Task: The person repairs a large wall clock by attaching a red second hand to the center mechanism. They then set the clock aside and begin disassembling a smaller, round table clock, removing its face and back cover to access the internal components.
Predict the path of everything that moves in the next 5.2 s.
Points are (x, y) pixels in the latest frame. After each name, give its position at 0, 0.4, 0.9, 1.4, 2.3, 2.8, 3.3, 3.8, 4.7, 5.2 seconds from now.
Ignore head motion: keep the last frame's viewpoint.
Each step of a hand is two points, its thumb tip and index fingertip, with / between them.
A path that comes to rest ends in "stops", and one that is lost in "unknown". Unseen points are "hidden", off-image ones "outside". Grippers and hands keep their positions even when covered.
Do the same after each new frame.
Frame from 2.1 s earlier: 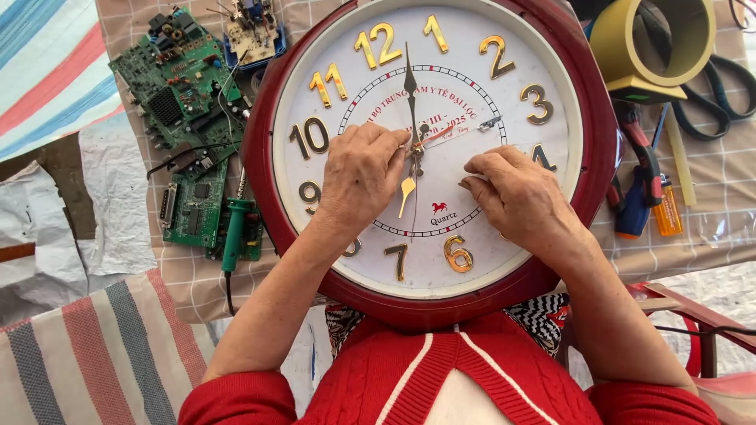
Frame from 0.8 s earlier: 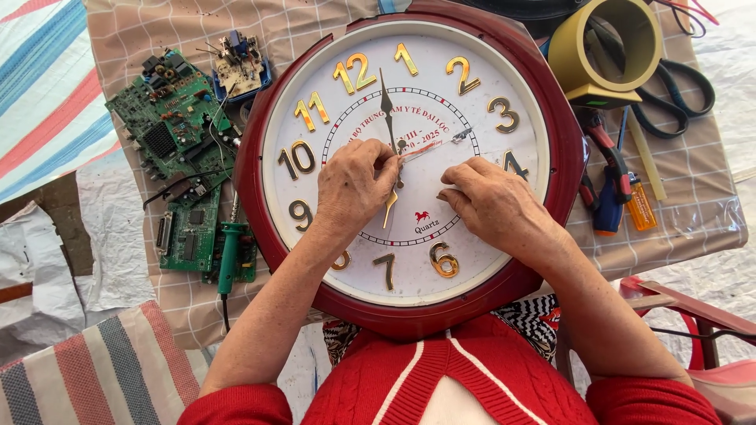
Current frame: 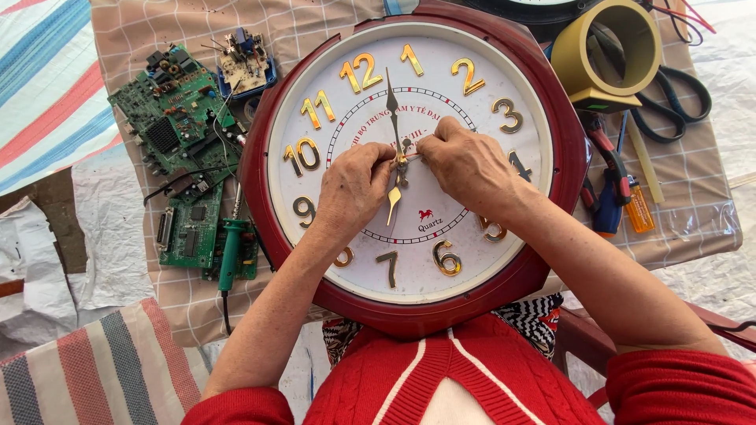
red second hand: (403, 158) (402, 159) (401, 159) (401, 159) (423, 213) (433, 223) (434, 222) (425, 222) stops
left hand: (388, 163)/(394, 158) (389, 164)/(396, 159) (389, 163)/(395, 158) (392, 160)/(394, 160) (425, 218)/(426, 206) (431, 234)/(436, 224) (429, 236)/(434, 227) (427, 232)/(432, 225) (422, 226)/(426, 220) (427, 233)/(417, 220)
right hand: (429, 156)/(429, 157) (429, 160)/(432, 160) (429, 159)/(429, 165) (422, 154)/(429, 158) (444, 191)/(427, 200) (442, 205)/(444, 213) (448, 209)/(451, 219) (434, 218)/(433, 223) (441, 218)/(433, 215) (428, 217)/(424, 213)

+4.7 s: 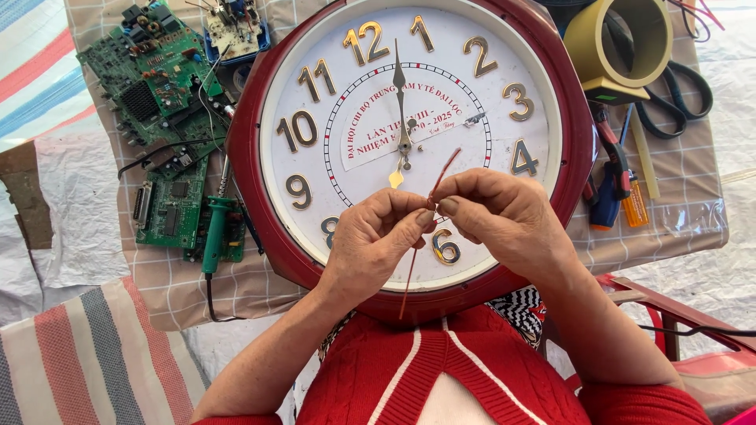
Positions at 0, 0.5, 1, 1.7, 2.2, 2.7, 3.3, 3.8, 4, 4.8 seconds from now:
red second hand: (426, 209) (426, 211) (428, 223) (423, 215) (423, 215) (422, 215) (416, 213) (417, 217) (420, 219) (426, 239)
left hand: (428, 214)/(433, 207) (433, 222)/(422, 208) (427, 213)/(424, 202) (415, 204)/(418, 207) (416, 209)/(419, 211) (419, 210)/(419, 213) (407, 210)/(411, 210) (408, 214)/(412, 214) (413, 217)/(419, 213) (413, 216)/(421, 225)
right hand: (449, 206)/(440, 203) (436, 205)/(431, 200) (431, 225)/(426, 228) (429, 222)/(423, 224) (428, 225)/(421, 230) (431, 227)/(423, 225) (429, 235)/(427, 227) (424, 235)/(426, 229) (425, 229)/(426, 224) (428, 223)/(425, 218)

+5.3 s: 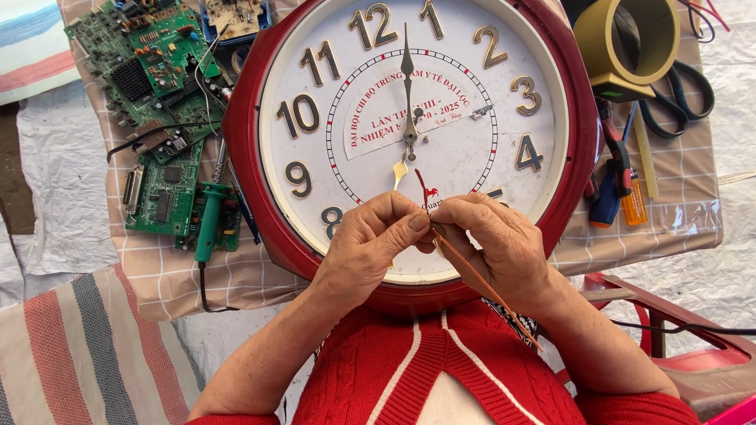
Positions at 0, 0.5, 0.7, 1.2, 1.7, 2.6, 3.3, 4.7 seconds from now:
red second hand: (439, 236) (437, 231) (436, 229) (433, 224) (423, 216) (428, 234) (428, 235) (414, 229)
left hand: (425, 216)/(428, 222) (419, 207)/(422, 212) (420, 209)/(425, 213) (419, 213)/(425, 207) (419, 211)/(419, 210) (421, 228)/(427, 226) (421, 231)/(426, 229) (404, 209)/(404, 210)
right hand: (440, 221)/(435, 220) (443, 233)/(435, 223) (440, 230)/(435, 220) (439, 226)/(436, 216) (423, 221)/(421, 213) (434, 224)/(434, 222) (439, 221)/(434, 218) (490, 151)/(487, 146)

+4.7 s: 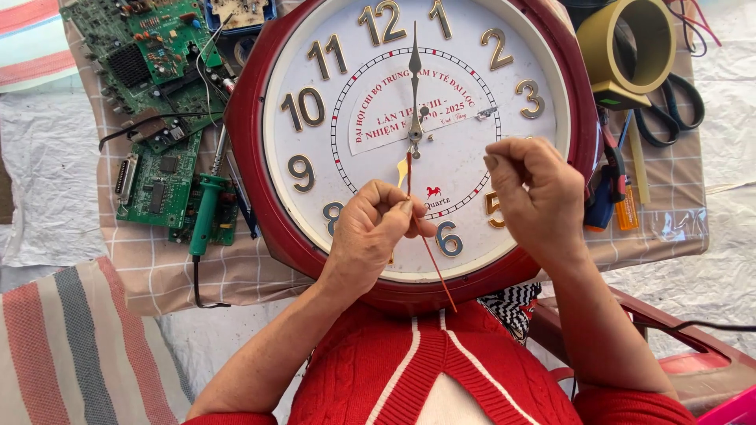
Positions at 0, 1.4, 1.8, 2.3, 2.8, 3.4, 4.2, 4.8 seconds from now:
red second hand: (419, 227) (411, 215) (417, 213) (425, 207) stops
left hand: (409, 206)/(410, 208) (407, 197)/(408, 199) (412, 201)/(413, 201) (418, 204)/(417, 206) (417, 204)/(420, 204) (417, 204)/(422, 195) stops
right hand: (497, 152)/(494, 147) (441, 194)/(436, 184) (435, 212)/(436, 204) (437, 210)/(439, 203) (440, 203)/(454, 196) stops

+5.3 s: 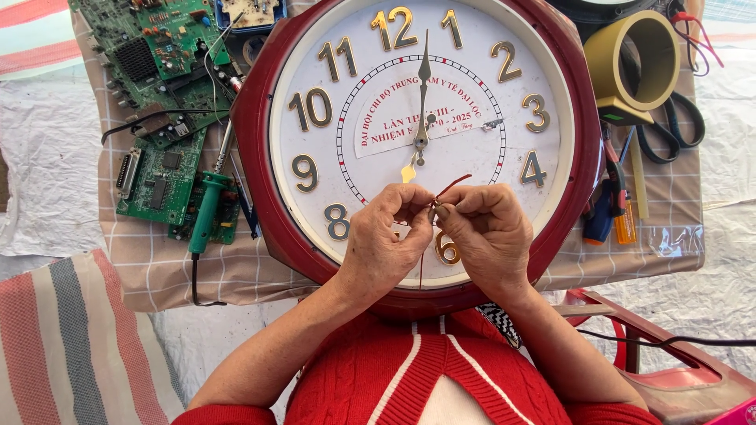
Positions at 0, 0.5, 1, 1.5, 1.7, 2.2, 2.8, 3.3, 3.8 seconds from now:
right hand: (439, 207)/(460, 209) (439, 206)/(463, 206) (439, 208)/(461, 206) (440, 211)/(454, 190) (439, 212)/(456, 191) (442, 211)/(444, 210) (445, 216)/(443, 214) stops

